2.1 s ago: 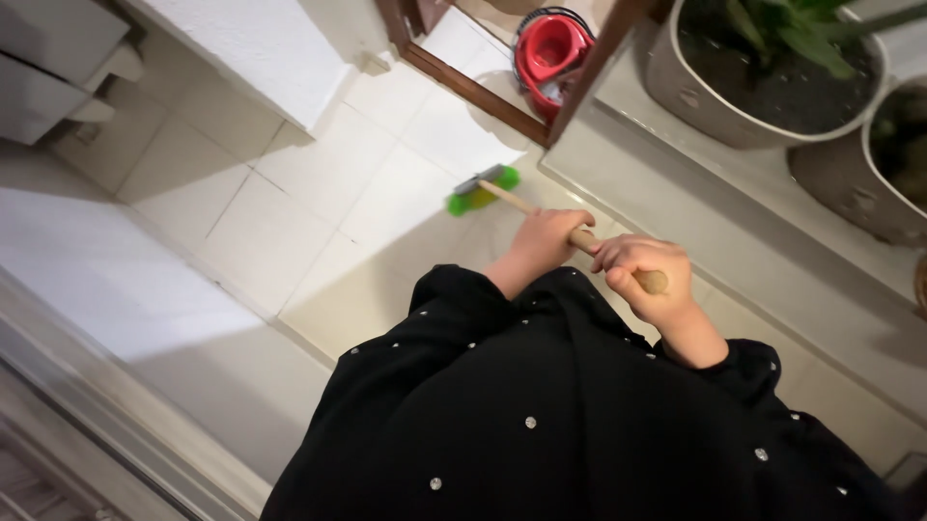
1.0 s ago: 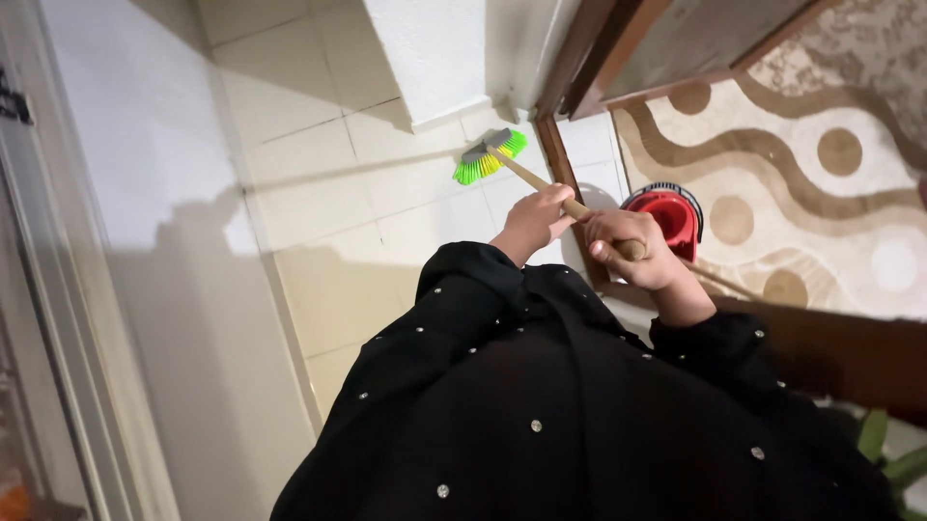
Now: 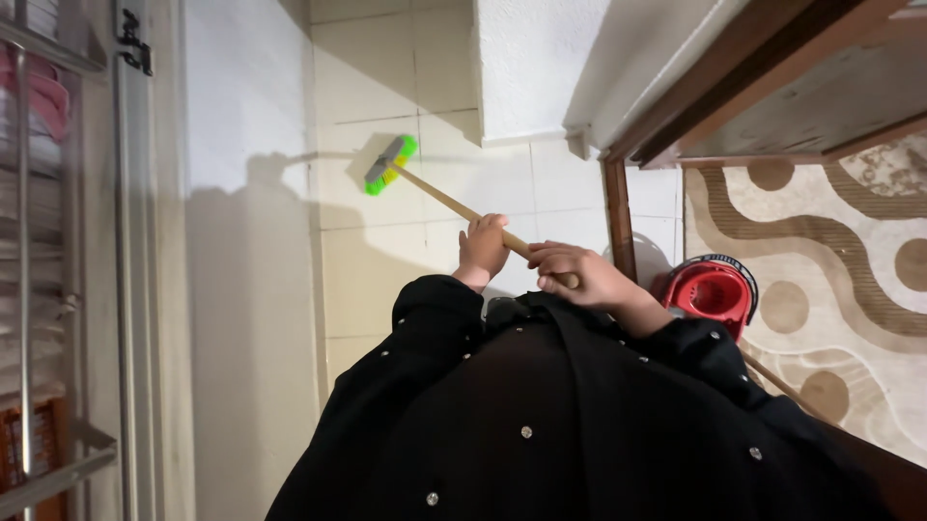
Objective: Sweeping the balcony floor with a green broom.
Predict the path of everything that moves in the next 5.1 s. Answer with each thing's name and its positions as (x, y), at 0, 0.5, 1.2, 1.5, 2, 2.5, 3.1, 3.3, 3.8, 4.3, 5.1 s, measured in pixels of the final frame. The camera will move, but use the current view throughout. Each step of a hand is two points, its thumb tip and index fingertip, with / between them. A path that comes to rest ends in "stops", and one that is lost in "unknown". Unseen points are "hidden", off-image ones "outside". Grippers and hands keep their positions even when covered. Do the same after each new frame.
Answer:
green broom with wooden handle: (461, 210) (413, 189) (295, 138) (282, 136) (258, 11) outside outside outside outside outside (243, 38)
left hand: (504, 238)/(504, 225) (482, 224)/(480, 213) (386, 172)/(374, 178) (369, 166)/(360, 167) (325, 86)/(302, 54) (291, 11)/outside (334, 11)/(333, 13) (331, 41)/(326, 44) (311, 59)/(319, 63) (269, 59)/(273, 38) (306, 86)/(318, 85)
right hand: (537, 285)/(543, 280) (450, 227)/(470, 238) (324, 201)/(346, 198) (311, 178)/(329, 171) (300, 69)/(303, 68) outside outside outside (230, 38)/(249, 40) outside (237, 52)/(257, 64)

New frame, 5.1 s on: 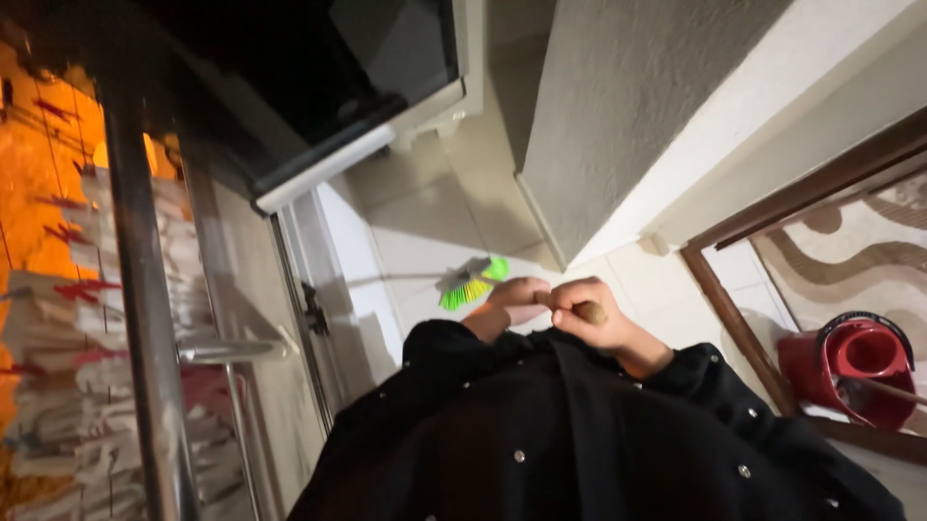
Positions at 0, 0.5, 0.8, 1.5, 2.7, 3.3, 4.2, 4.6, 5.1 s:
green broom with wooden handle: (500, 287) (567, 294) (573, 271) (594, 280) (553, 414) (585, 438) (651, 504) (683, 515) (650, 510)
left hand: (554, 307)/(553, 300) (547, 301)/(539, 292) (558, 298)/(545, 289) (577, 297)/(567, 297) (586, 386)/(575, 387) (592, 374)/(585, 377) (614, 466)/(598, 476) (642, 495)/(628, 498) (619, 490)/(607, 489)
right hand: (552, 314)/(569, 319) (536, 321)/(548, 322) (552, 301)/(564, 304) (591, 322)/(606, 316) (643, 457)/(648, 437) (707, 437)/(687, 406) outside/(711, 508) outside outside

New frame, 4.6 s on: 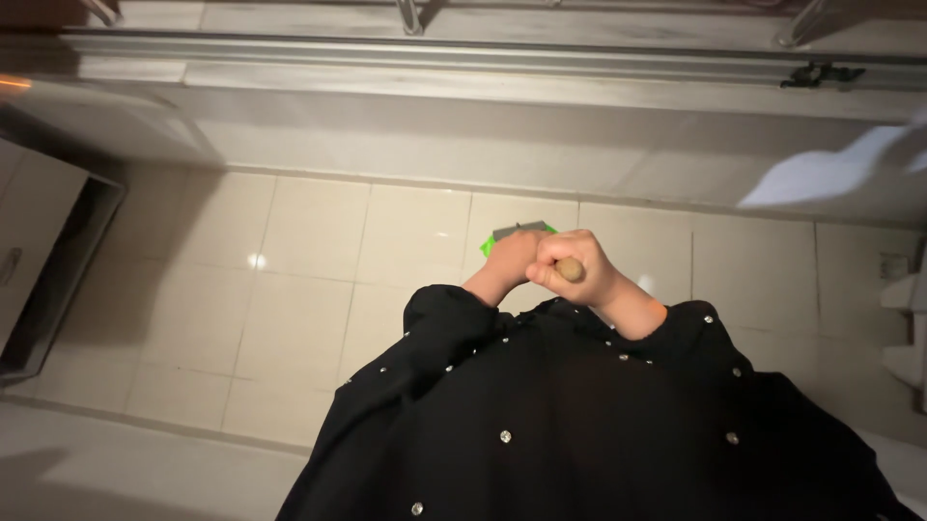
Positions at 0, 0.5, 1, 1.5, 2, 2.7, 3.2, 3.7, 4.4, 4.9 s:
green broom with wooden handle: (558, 265) (573, 242) (578, 235) (582, 221) (577, 227) (574, 235) (577, 238) (572, 239) (523, 221) (432, 212)
left hand: (555, 260)/(550, 252) (566, 245)/(558, 245) (581, 239)/(570, 237) (574, 234)/(571, 226) (570, 233)/(567, 229) (572, 239)/(569, 232) (574, 242)/(567, 240) (574, 240)/(567, 238) (537, 230)/(530, 227) (495, 226)/(482, 230)
right hand: (528, 271)/(547, 275) (534, 246)/(549, 256) (566, 229)/(574, 242) (554, 221)/(566, 233) (545, 229)/(559, 242) (544, 237)/(557, 249) (547, 240)/(560, 252) (542, 239)/(555, 251) (540, 240)/(558, 242) (498, 241)/(507, 247)

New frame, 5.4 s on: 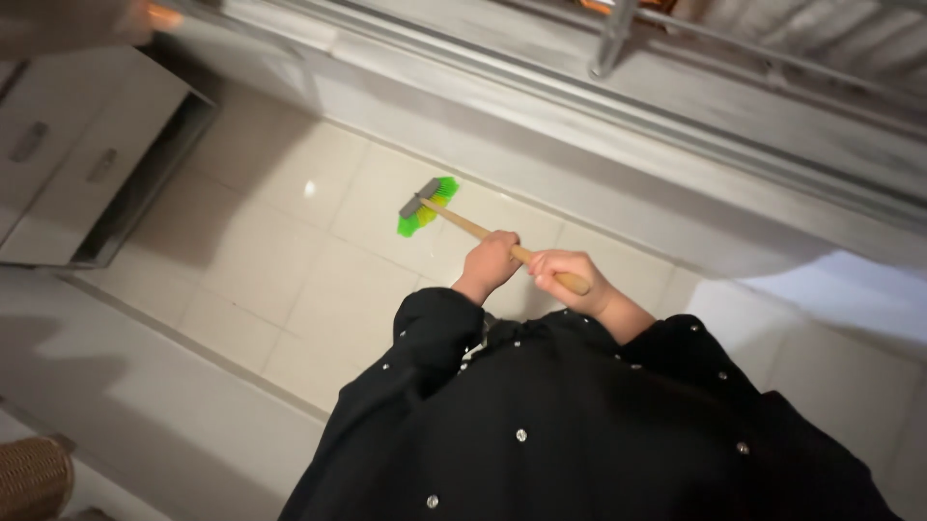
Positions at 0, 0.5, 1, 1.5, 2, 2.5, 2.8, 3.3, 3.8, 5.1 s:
green broom with wooden handle: (479, 233) (389, 193) (329, 143) (308, 93) (292, 53) (238, 68) (189, 59) (182, 85) (262, 84) (182, 199)
left hand: (521, 256)/(516, 248) (451, 203)/(446, 204) (390, 138)/(391, 138) (363, 101)/(365, 112) (350, 68)/(351, 77) (292, 98)/(277, 79) (255, 138)/(240, 125) (251, 105)/(212, 87) (310, 103)/(303, 106) (234, 159)/(220, 165)
right hand: (538, 278)/(545, 282) (431, 202)/(438, 211) (343, 114)/(357, 116) (334, 68)/(342, 63) (323, 43)/(332, 29) (261, 74)/(269, 69) (230, 76)/(235, 75) (201, 90)/(215, 86) (217, 26)/(242, 33) (209, 153)/(213, 152)

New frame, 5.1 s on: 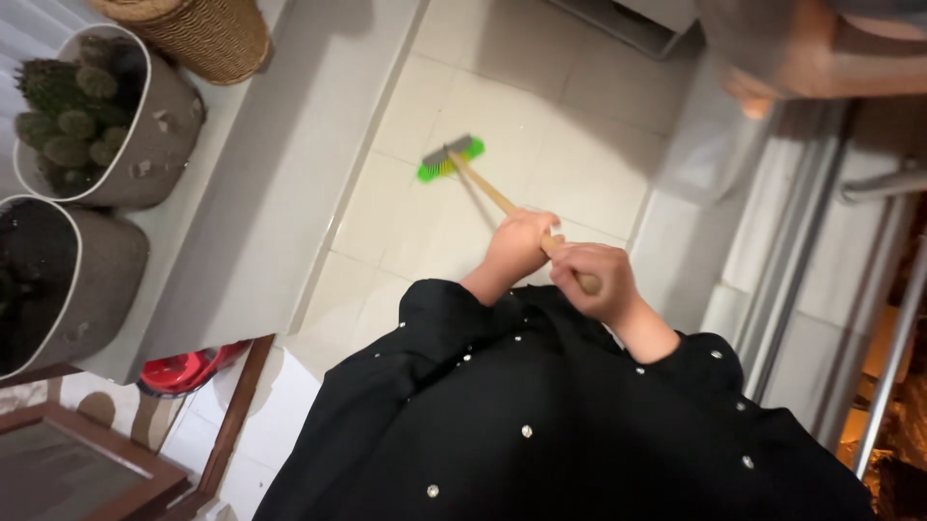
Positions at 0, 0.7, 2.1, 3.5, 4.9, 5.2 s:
green broom with wooden handle: (505, 205) (479, 278) (445, 399) (348, 434) outside outside
left hand: (562, 237)/(555, 218) (542, 298)/(537, 296) (488, 405)/(488, 389) (412, 423)/(415, 417) outside outside
right hand: (554, 265)/(556, 268) (530, 334)/(549, 337) (482, 504)/(491, 512) outside outside outside

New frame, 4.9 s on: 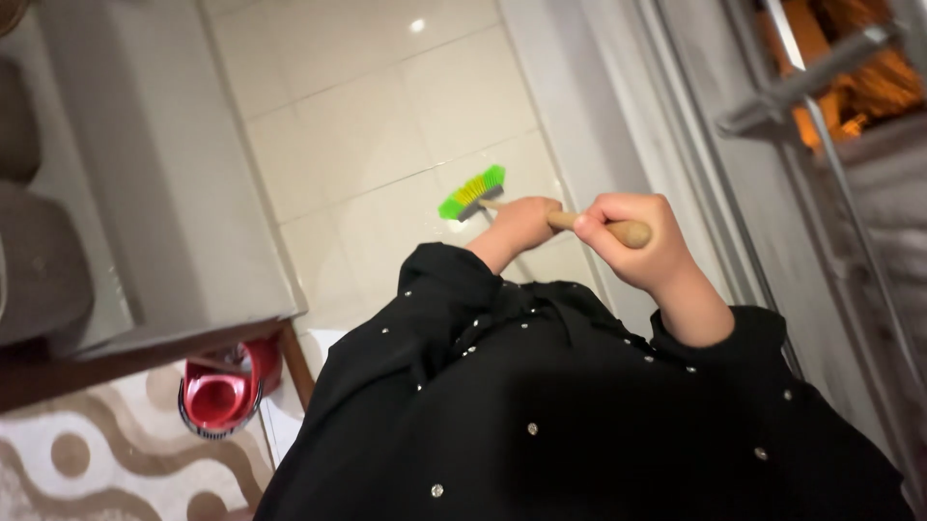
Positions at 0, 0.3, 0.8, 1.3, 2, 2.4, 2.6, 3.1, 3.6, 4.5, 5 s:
green broom with wooden handle: (553, 219) (648, 289) (583, 195) (503, 86) (686, 381) (692, 446) (735, 486) (513, 182) (483, 205) (661, 475) (440, 284)
left hand: (563, 225)/(554, 225) (648, 301)/(635, 295) (583, 204)/(578, 199) (530, 147)/(533, 115) (667, 383)/(669, 367) (671, 473)/(685, 462) (670, 474)/(680, 457) (551, 222)/(549, 216) (514, 241)/(515, 229) (659, 467)/(655, 437) (489, 295)/(486, 284)
right hand: (578, 219)/(587, 236) (650, 290)/(658, 307) (622, 191)/(619, 208) (524, 134)/(530, 139) (744, 410)/(743, 431) (690, 460)/(694, 475) (741, 507)/(744, 520) (527, 239)/(536, 244) (506, 266)/(516, 271) (654, 498)/(664, 510) (457, 343)/(473, 345)

